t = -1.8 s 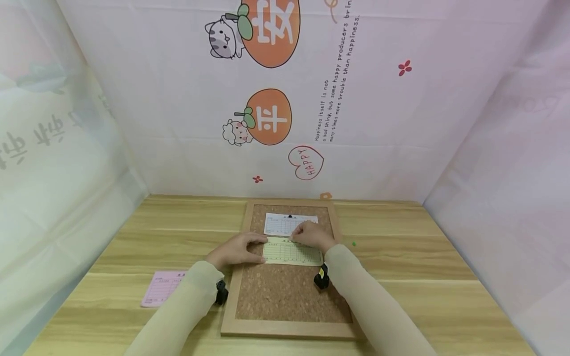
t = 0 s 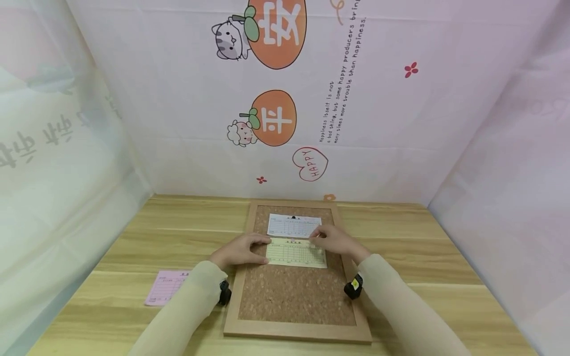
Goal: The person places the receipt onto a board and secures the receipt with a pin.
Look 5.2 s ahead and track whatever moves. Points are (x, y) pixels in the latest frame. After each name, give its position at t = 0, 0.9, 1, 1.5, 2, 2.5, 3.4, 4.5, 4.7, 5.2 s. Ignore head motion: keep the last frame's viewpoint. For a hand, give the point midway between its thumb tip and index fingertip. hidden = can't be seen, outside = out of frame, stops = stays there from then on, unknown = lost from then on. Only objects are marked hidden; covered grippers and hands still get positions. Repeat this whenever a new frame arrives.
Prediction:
right hand: (316, 240) (345, 264) (347, 266) (353, 272) stops

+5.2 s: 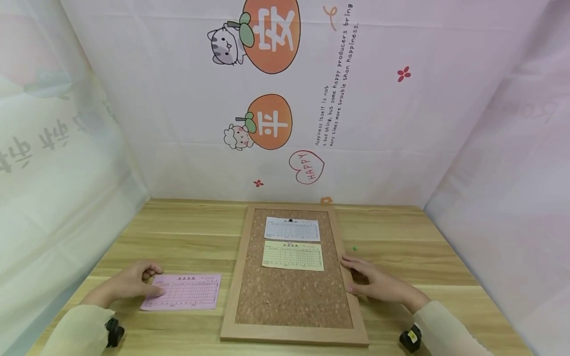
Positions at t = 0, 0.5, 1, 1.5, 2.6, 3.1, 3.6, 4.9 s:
pink receipt: (183, 292) (183, 292) (181, 294) (179, 290) (180, 280) (182, 273) (179, 272) (185, 255)
left hand: (168, 283) (165, 284) (163, 285) (165, 283) (159, 266) (158, 256) (159, 253) (159, 247)

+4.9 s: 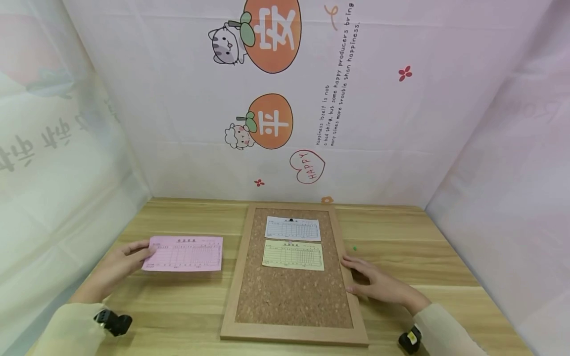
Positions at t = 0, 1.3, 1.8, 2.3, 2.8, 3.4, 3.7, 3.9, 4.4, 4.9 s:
pink receipt: (183, 254) (235, 250) (254, 255) (270, 257) (279, 259) (286, 261) (288, 264) (289, 265) (290, 274) (291, 283)
left hand: (160, 245) (214, 243) (232, 246) (248, 246) (257, 248) (264, 250) (266, 251) (266, 252) (267, 260) (265, 271)

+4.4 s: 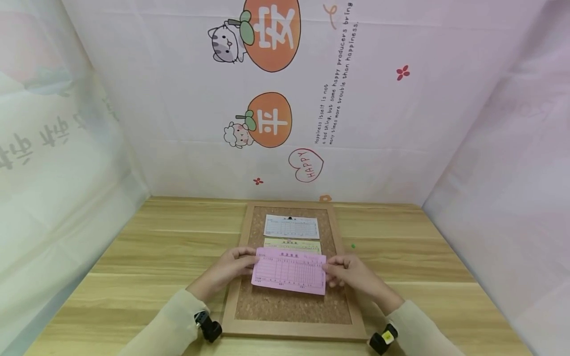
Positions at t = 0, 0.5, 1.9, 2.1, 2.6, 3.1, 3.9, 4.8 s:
pink receipt: (289, 271) (290, 280) (291, 286) stops
left hand: (266, 258) (264, 268) (264, 278) (264, 279) (263, 281) (264, 275) (265, 284) (267, 288)
right hand: (328, 270) (329, 279) stops

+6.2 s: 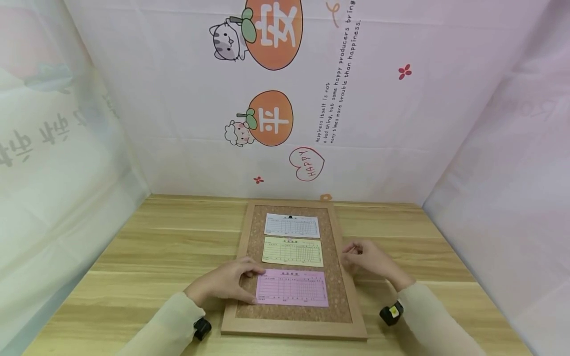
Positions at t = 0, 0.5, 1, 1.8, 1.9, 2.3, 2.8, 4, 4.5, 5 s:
right hand: (349, 255) (360, 237) (363, 242) stops

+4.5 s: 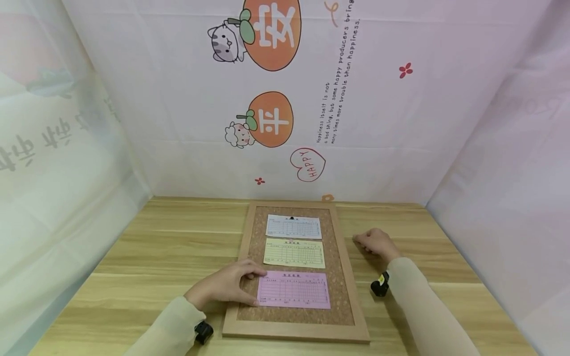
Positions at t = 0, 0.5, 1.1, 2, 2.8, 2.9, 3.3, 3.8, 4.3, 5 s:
green push pin: (354, 239) (354, 240) (354, 241) (330, 245) (298, 266) (295, 268) (292, 271) stops
right hand: (363, 243) (363, 244) (358, 241) (335, 246) (304, 265) (302, 268) stops

